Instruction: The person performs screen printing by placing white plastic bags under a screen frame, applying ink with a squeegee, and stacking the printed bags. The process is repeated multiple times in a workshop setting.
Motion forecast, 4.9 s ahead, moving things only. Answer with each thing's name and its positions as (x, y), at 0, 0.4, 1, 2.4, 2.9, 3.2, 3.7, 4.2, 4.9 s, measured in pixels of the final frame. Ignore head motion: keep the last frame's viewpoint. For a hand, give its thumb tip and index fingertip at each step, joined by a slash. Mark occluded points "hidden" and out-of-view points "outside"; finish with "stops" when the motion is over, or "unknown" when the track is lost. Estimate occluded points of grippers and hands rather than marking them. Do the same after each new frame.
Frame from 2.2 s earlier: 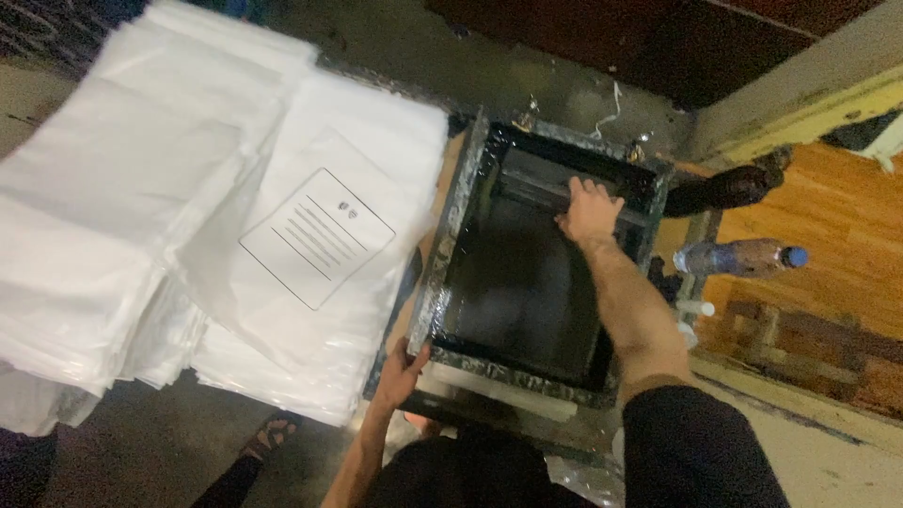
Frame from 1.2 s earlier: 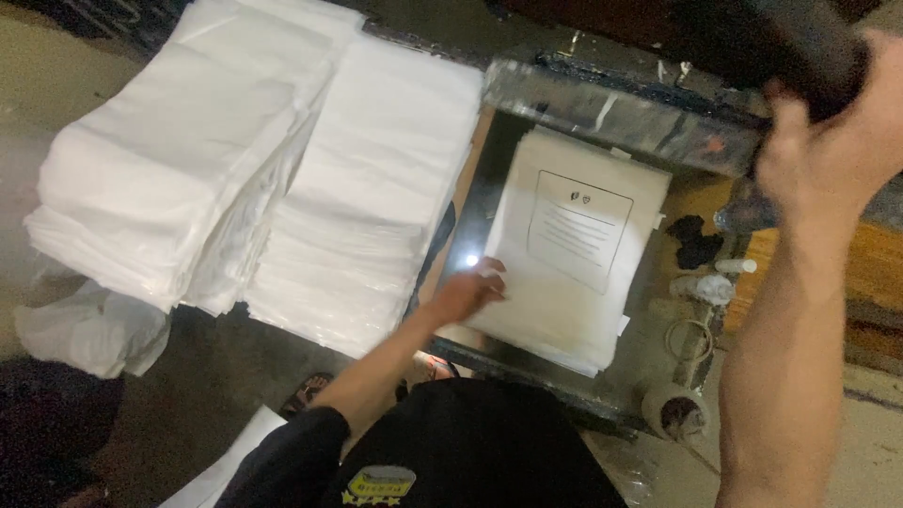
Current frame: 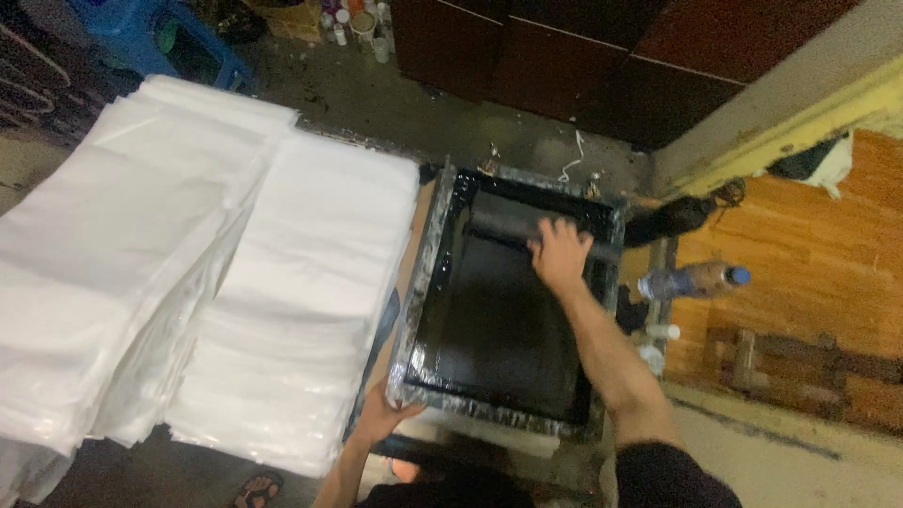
black squeegee: (543, 237) (526, 272) (528, 296) (750, 184) (543, 373) (511, 372) (534, 239) (586, 321) (715, 162)
screen printing frame: (511, 299) (510, 292) (510, 282) (632, 200) (520, 324) (507, 298) (510, 284) (536, 293) (618, 200)
white plastic bag: hidden hidden hidden (425, 308) outside hidden hidden hidden hidden
white plastic bag: hidden hidden hidden (546, 365) (546, 365) (546, 365) (546, 365) (546, 365) (381, 307)
left hand: (421, 405)/(406, 374) (420, 400)/(407, 367) (423, 394)/(393, 381) (327, 318)/(328, 300) (421, 413)/(407, 374) (419, 405)/(397, 388) (414, 383)/(396, 372) (438, 358)/(415, 341) (288, 318)/(296, 302)
right hand: (534, 244)/(541, 225) (518, 290)/(523, 260) (522, 302)/(523, 277) (675, 165)/(737, 148) (545, 390)/(556, 367) (506, 396)/(507, 355) (522, 251)/(531, 222) (595, 348)/(616, 318) (663, 158)/(727, 130)

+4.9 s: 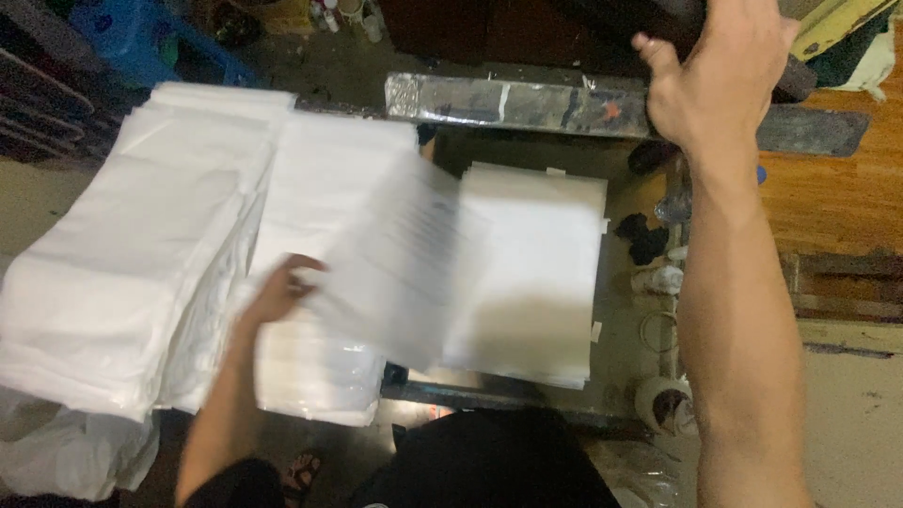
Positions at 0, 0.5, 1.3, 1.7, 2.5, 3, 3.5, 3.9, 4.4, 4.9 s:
black squeegee: (691, 31) (551, 286) (536, 205) (576, 254) (716, 44) (566, 264) (532, 284) (538, 231) (602, 202) (639, 46)
screen printing frame: (600, 96) (521, 236) (518, 228) (533, 214) (606, 95) (528, 234) (522, 223) (524, 228) (532, 207) (558, 120)
white plastic bag: (398, 261) (269, 414) hidden hidden hidden hidden hidden hidden hidden hidden
white plastic bag: (529, 275) (529, 275) (529, 275) (529, 275) (501, 249) (247, 349) (247, 349) (247, 349) (247, 349) hidden
white plastic bag: hidden hidden hidden hidden hidden (500, 363) (490, 359) (481, 356) (467, 351) (426, 304)
left hand: (316, 285)/(321, 269) (448, 333)/(416, 307) (409, 321)/(424, 329) (416, 299)/(425, 274) (416, 305)/(411, 291) (393, 340)/(382, 299) (446, 341)/(420, 327) (436, 327)/(424, 327) (459, 314)/(451, 291) (367, 299)/(369, 285)
right hand: (639, 42)/outside (544, 302)/(547, 275) (528, 218)/(529, 188) (584, 272)/(599, 246) (641, 39)/(698, 4) (575, 280)/(582, 264) (528, 296)/(526, 271) (528, 250)/(531, 215) (616, 232)/(633, 201) (647, 93)/(684, 37)

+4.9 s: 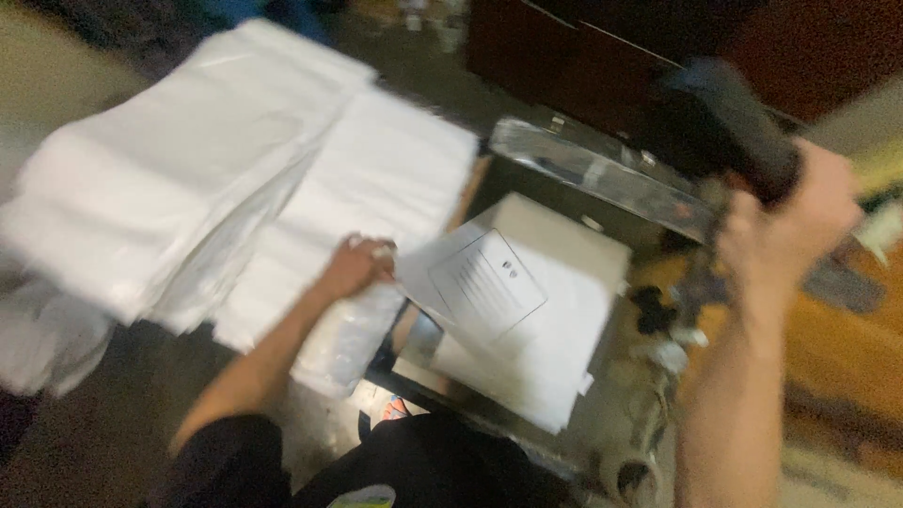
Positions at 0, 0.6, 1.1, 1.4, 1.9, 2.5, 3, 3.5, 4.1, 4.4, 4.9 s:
black squeegee: (748, 138) (620, 298) (534, 342) (584, 218) (620, 305) (760, 211) (807, 168) (661, 280) (597, 199) (560, 276) (531, 335)
screen printing frame: (649, 176) (579, 262) (548, 257) (545, 259) (590, 241) (665, 219) (691, 175) (604, 239) (542, 269) (544, 266) (540, 259)
white plastic bag: (480, 296) (247, 382) (247, 382) hidden hidden hidden hidden hidden hidden hidden hidden
white plastic bag: (543, 310) (543, 310) (543, 310) (543, 310) (543, 310) (543, 310) (505, 288) (314, 243) stops
left hand: (389, 280)/(395, 268) (403, 328)/(398, 307) (446, 332)/(425, 323) (432, 311)/(425, 322) (431, 263)/(445, 285) (475, 352)/(468, 332) (405, 281)/(408, 271) (361, 282)/(366, 253) (447, 352)/(440, 331) (446, 347)/(423, 310) (444, 347)/(417, 331)
right hand: (739, 180)/(791, 144) (638, 328)/(655, 302) (520, 355)/(532, 325) (572, 229)/(586, 205) (634, 323)/(652, 300) (732, 220)/(782, 198) (760, 159)/(814, 157) (664, 293)/(692, 287) (587, 214)/(596, 187) (547, 289)/(561, 258) (521, 352)/(533, 323)

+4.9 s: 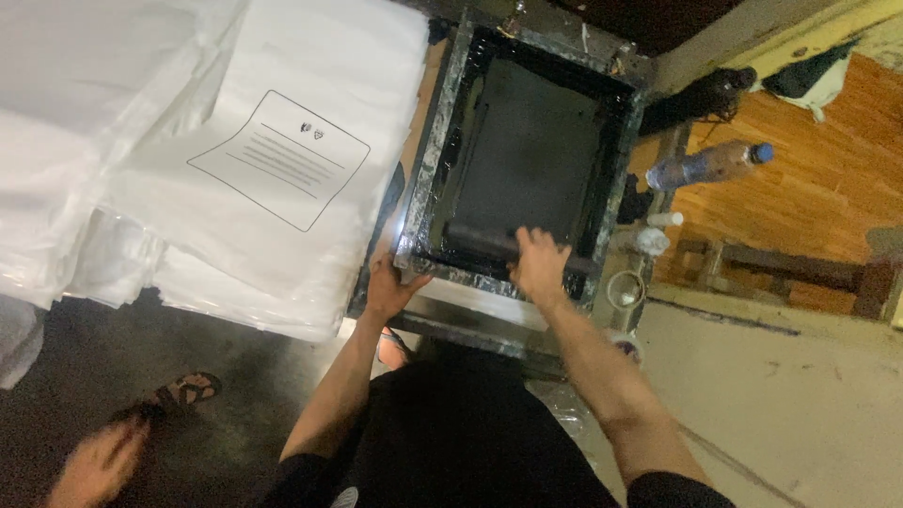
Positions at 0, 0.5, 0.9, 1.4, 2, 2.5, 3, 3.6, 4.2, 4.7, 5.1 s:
black squeegee: (519, 248) (562, 116) (640, 174) outside (701, 132) (537, 243) (566, 110) (700, 139) outside (782, 19) (571, 231)
screen printing frame: (522, 167) (524, 168) (588, 132) (706, 54) (631, 124) (529, 170) (530, 166) (619, 126) (749, 10) (687, 95) (548, 179)
white plastic bag: (523, 246) (523, 246) (523, 246) (526, 211) (323, 202) (250, 408) hidden hidden hidden hidden hidden
white plastic bag: hidden hidden hidden hidden (528, 258) (528, 258) (528, 258) (528, 258) (483, 200) (305, 214) (316, 210)
left hand: (432, 276)/(399, 263) (434, 275)/(395, 255) (467, 205)/(447, 180) (469, 262)/(467, 254) (267, 213)/(272, 173) (434, 273)/(406, 262) (429, 245)/(405, 253) (479, 211)/(466, 180) (368, 214)/(375, 205) (143, 171)/(142, 142) (462, 261)/(420, 233)
right hand: (511, 267)/(520, 236) (551, 136)/(564, 98) (649, 201)/(672, 175) (771, 28)/outside (674, 144)/(720, 120) (520, 263)/(534, 227) (554, 129)/(564, 92) (688, 168)/(726, 122) outside (741, 54)/(811, 11) (561, 249)/(575, 218)

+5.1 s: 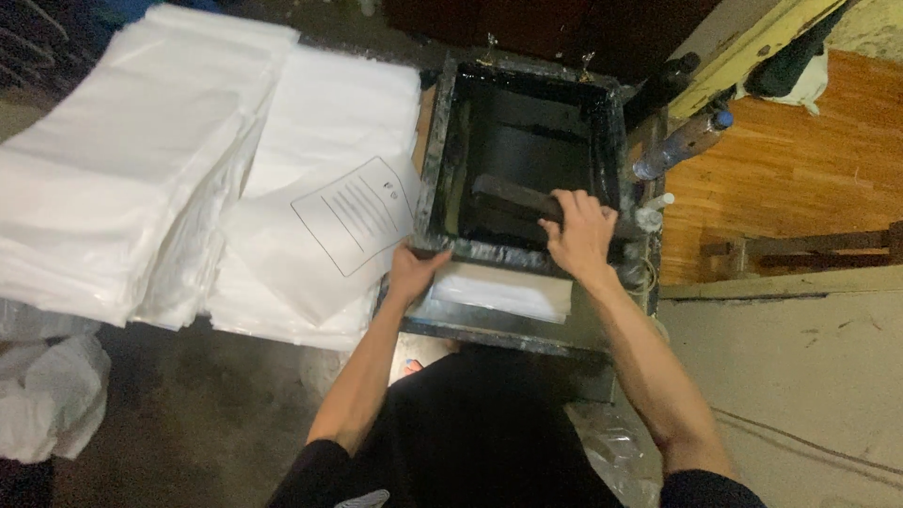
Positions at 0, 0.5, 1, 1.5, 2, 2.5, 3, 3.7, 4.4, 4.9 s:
black squeegee: (553, 207) (533, 165) (544, 229) (666, 0) outside outside outside outside outside hidden
screen printing frame: (525, 167) (519, 169) (527, 165) (619, 59) (615, 44) (611, 31) (607, 63) (622, 33) (609, 51) hidden
white plastic bag: (501, 292) (501, 292) (501, 292) (518, 217) (516, 190) (293, 216) (266, 396) hidden hidden hidden
left hand: (462, 249)/(425, 238) (442, 268)/(417, 265) (444, 263)/(410, 259) (461, 286)/(454, 269) (413, 253)/(428, 233) (284, 256)/(275, 222) (461, 266)/(450, 250) (442, 254)/(437, 248) (450, 256)/(437, 236) (447, 259)/(444, 243)
right hand: (548, 226)/(553, 194) (524, 178)/(529, 151) (536, 241)/(535, 218) (654, 32)/outside unknown

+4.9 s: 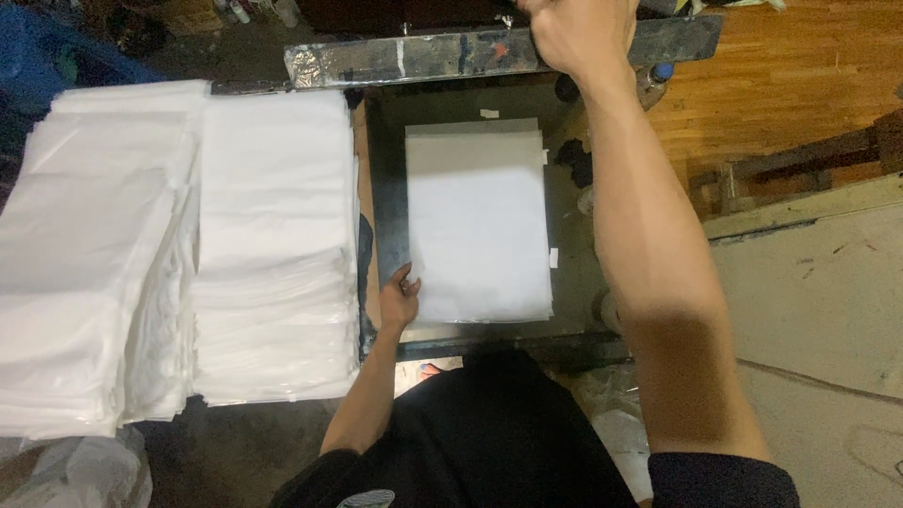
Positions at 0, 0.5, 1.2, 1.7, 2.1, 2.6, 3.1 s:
black squeegee: hidden hidden outside outside outside outside (497, 241)
screen printing frame: hidden hidden (499, 63) (498, 68) (499, 65) (490, 56) (459, 187)
left hand: (418, 279)/(411, 263) (430, 286)/(411, 273) (433, 285)/(418, 264) (415, 262)/(406, 262) (414, 241)/(400, 233) (422, 236)/(399, 228) (408, 297)/(385, 289)

